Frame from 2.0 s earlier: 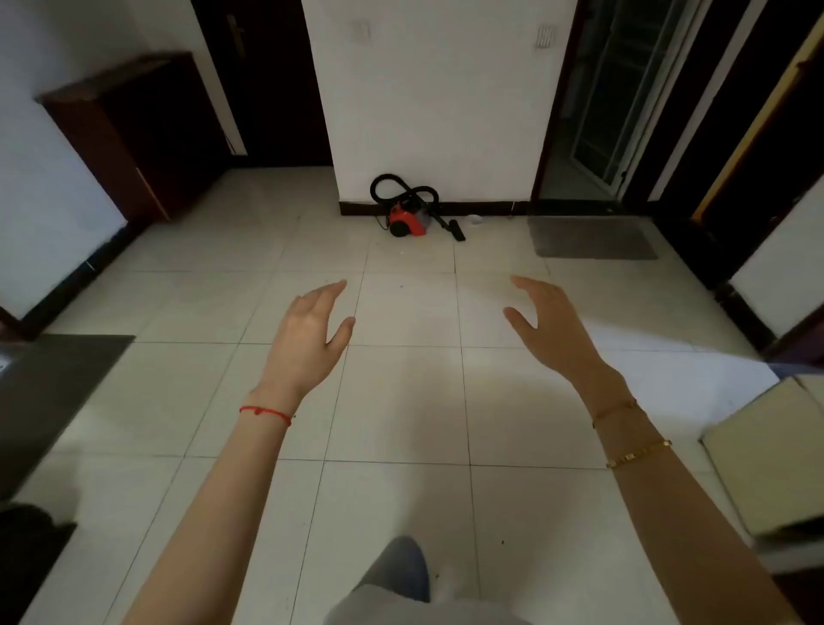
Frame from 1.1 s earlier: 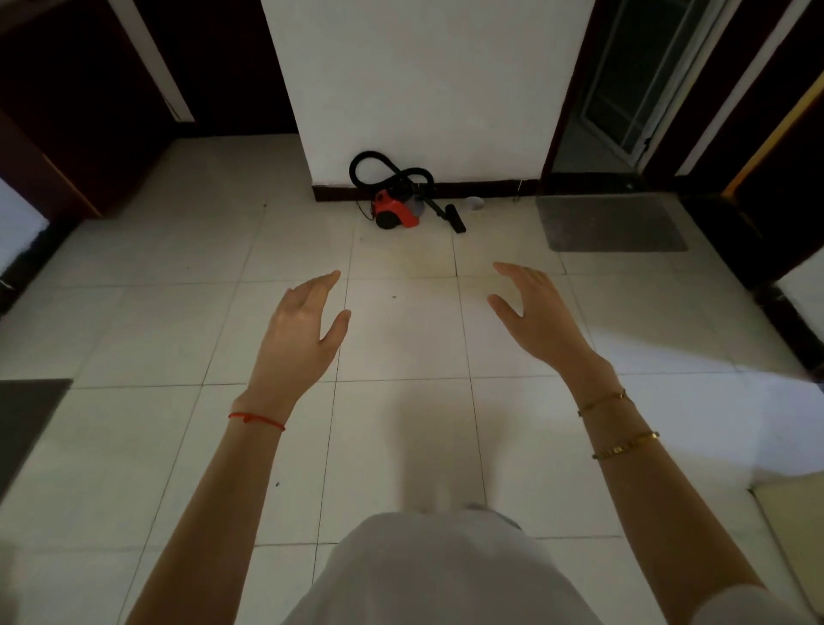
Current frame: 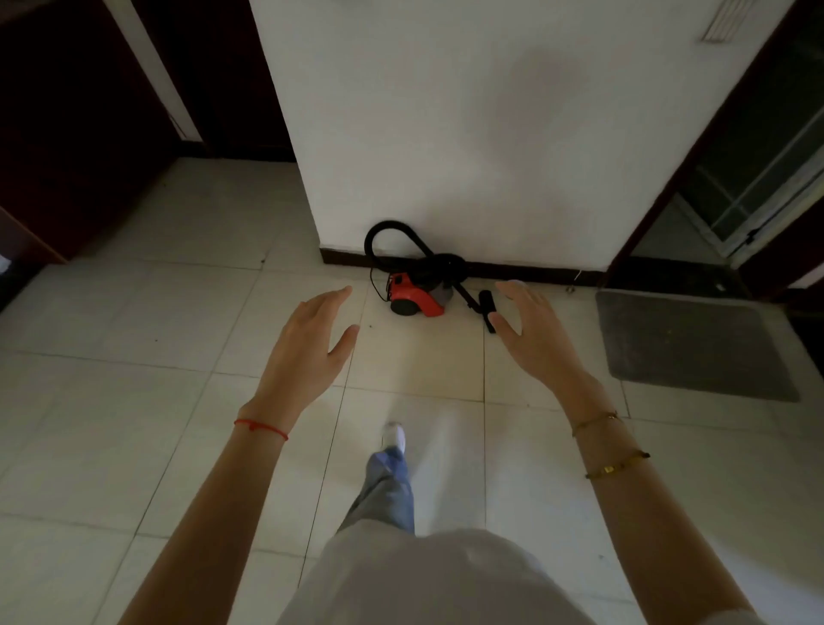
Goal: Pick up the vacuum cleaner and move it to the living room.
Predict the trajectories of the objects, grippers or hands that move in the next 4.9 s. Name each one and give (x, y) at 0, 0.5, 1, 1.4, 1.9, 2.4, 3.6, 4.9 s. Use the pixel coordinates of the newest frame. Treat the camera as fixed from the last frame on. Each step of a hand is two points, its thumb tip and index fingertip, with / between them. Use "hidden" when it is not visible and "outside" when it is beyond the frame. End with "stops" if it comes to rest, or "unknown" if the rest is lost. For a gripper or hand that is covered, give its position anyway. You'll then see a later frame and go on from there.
black vacuum hose with wand and floor nozzle: (431, 256) (431, 256) (431, 256) (431, 256) (431, 256) (428, 252) (454, 239) (455, 234)
left hand: (354, 325)/(346, 286) (367, 176)/(364, 153) (389, 165)/(390, 150) (409, 221)/(410, 210) (419, 263)/(419, 250) (414, 268)/(418, 257) (403, 256)/(405, 247) (400, 263)/(397, 260)
right hand: (492, 312)/(498, 281) (456, 180)/(463, 165) (453, 171)/(458, 162) (450, 215)/(453, 210) (432, 247)/(435, 241) (429, 259)/(430, 256) (447, 253)/(455, 244) (449, 248)/(456, 239)

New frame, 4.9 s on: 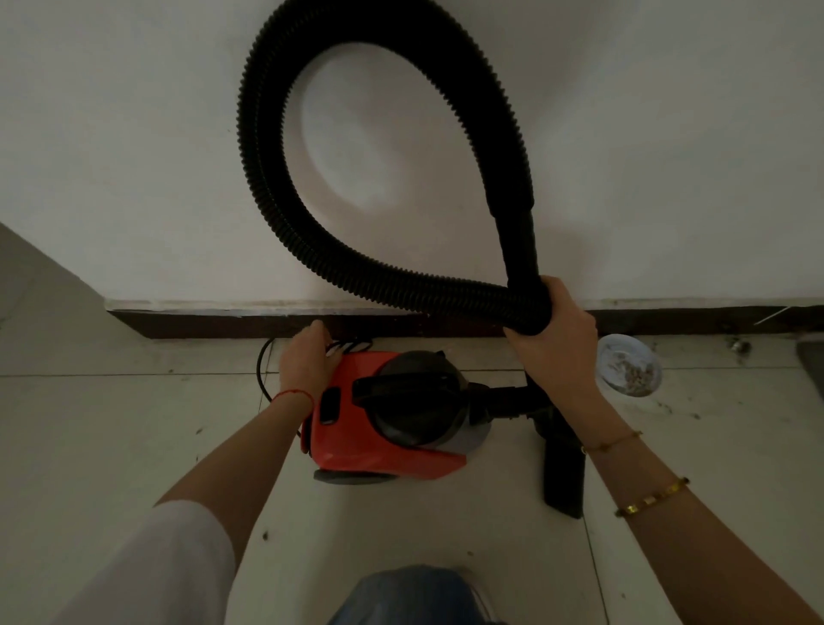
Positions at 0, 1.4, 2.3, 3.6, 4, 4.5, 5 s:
black vacuum hose with wand and floor nozzle: (520, 264) (529, 284) hidden hidden hidden hidden hidden
black power cord with plug: (337, 347) (469, 361) (483, 315) hidden hidden hidden hidden
left hand: (338, 347)/(327, 341) (411, 383)/(407, 364) (419, 360)/(413, 334) unknown
right hand: (504, 318)/(525, 281) (505, 316)/(526, 283) (619, 247)/(627, 182) unknown

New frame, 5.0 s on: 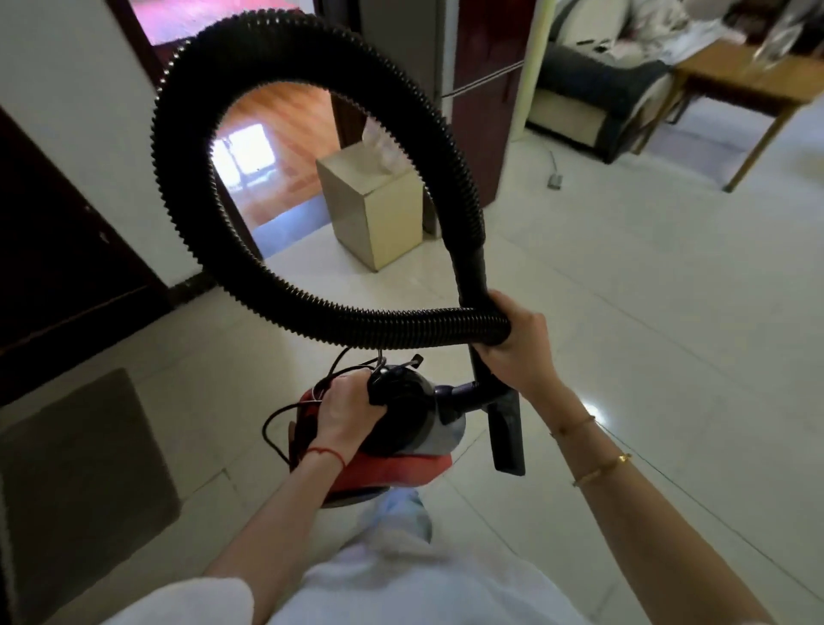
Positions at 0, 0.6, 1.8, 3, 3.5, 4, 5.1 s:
red and black canister vacuum cleaner: (384, 429) (480, 277) (612, 144) (688, 88) (689, 78) (668, 78) (611, 164)
black vacuum hose with wand and floor nozzle: (471, 281) (597, 167) (720, 51) (777, 1) outside (729, 3) (656, 107)
black power cord with plug: (416, 361) (527, 222) (658, 99) (725, 46) (721, 37) (693, 40) (625, 139)
left hand: (377, 392)/(375, 391) (492, 237)/(494, 234) (626, 109)/(630, 104) (706, 51)/(705, 53) (708, 46)/(706, 43) (684, 50)/(682, 47) (620, 145)/(618, 143)
right hand: (474, 332)/(468, 300) (584, 193)/(590, 164) (710, 63)/(717, 43) (774, 9)/outside (765, 3)/outside (731, 7)/outside (651, 117)/(655, 111)

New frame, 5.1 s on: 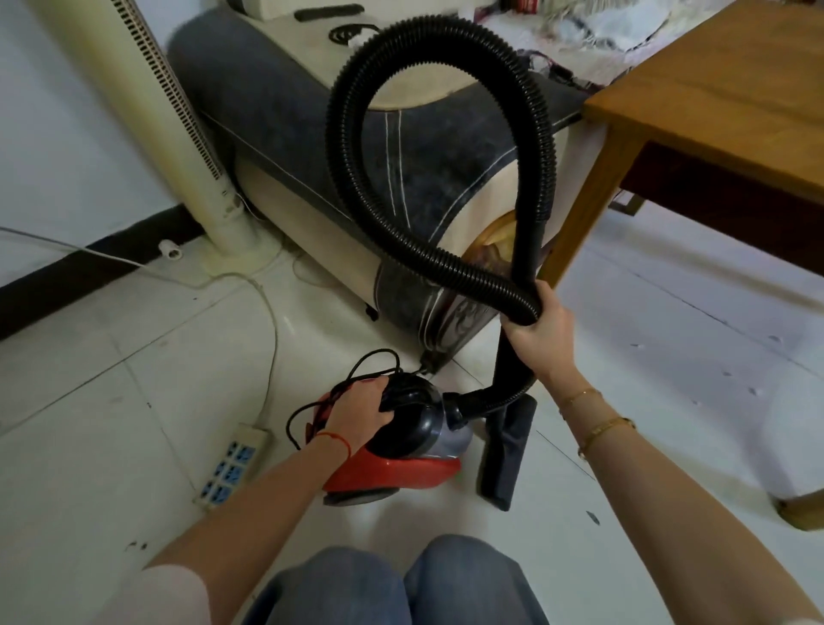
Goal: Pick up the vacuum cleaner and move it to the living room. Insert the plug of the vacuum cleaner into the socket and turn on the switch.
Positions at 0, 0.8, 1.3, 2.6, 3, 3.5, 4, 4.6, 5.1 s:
black vacuum hose with wand and floor nozzle: (525, 258) (505, 265) (587, 274) stops
black power cord with plug: (418, 371) (399, 366) (368, 369) (333, 339) (266, 344) (227, 433) (246, 463) (251, 470) (252, 481)
left hand: (392, 406)/(390, 387) (411, 391)/(394, 383) (361, 393)/(358, 390) (285, 491)/(278, 508) (236, 502)/(245, 488) (223, 504)/(238, 487) (192, 522)/(189, 509) (215, 504)/(189, 490) (214, 506)/(191, 490)
right hand: (499, 316)/(512, 286) (457, 327)/(507, 261) (429, 326)/(432, 318) (300, 398)/(311, 403) (238, 394)/(243, 406) (197, 447)/(207, 445) (204, 465)/(214, 461) (206, 471)/(211, 469) (206, 481)/(208, 480)

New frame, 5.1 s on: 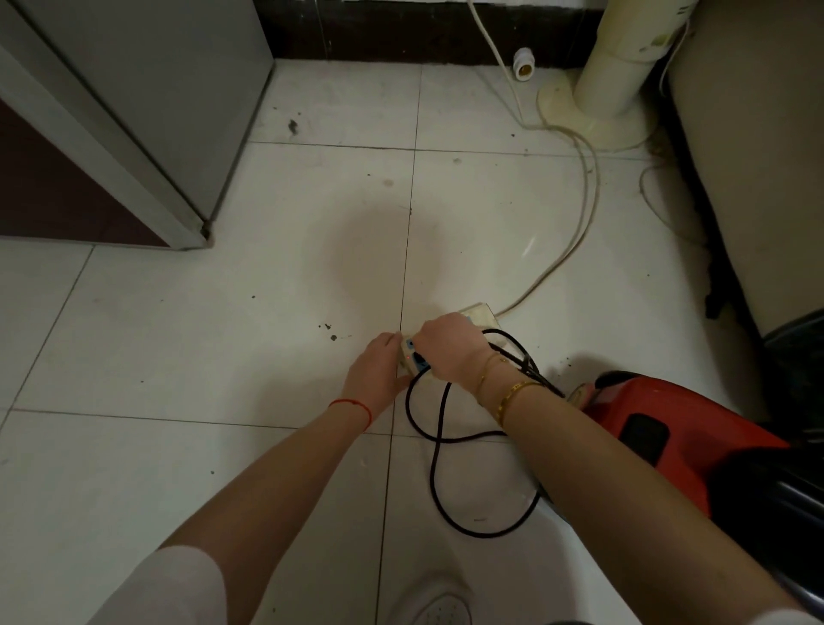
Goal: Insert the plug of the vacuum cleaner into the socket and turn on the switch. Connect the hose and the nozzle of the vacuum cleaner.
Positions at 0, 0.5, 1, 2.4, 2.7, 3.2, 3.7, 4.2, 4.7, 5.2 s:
black power cord with plug: (420, 358) (455, 372) stops
left hand: (415, 374)/(406, 338) (413, 360)/(419, 313) (694, 473)/(715, 415) (801, 504)/(790, 483) unknown
right hand: (433, 346)/(432, 345) (465, 320)/(470, 308) outside outside unknown

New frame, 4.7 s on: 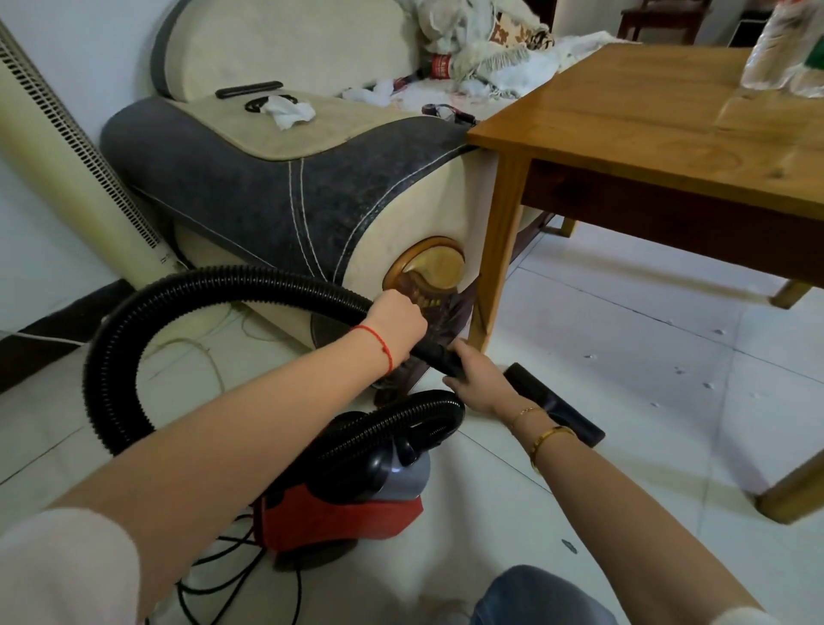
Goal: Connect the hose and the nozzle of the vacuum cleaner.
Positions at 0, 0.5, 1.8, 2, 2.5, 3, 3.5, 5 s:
black vacuum hose with wand and floor nozzle: (435, 354) (473, 339) (563, 341) (550, 353) (554, 357) (633, 339) (636, 348) (673, 334)
left hand: (411, 338)/(407, 325) (444, 315)/(446, 316) (547, 337)/(544, 328) (535, 345)/(533, 334) (534, 353)/(534, 342) (601, 335)/(599, 325) (595, 354)/(592, 341) (630, 334)/(625, 323)
right hand: (444, 379)/(445, 360) (476, 355)/(473, 337) (576, 352)/(576, 343) (556, 361)/(559, 353) (557, 363)/(556, 357) (619, 344)/(620, 337) (619, 356)/(616, 346) (646, 340)/(651, 332)

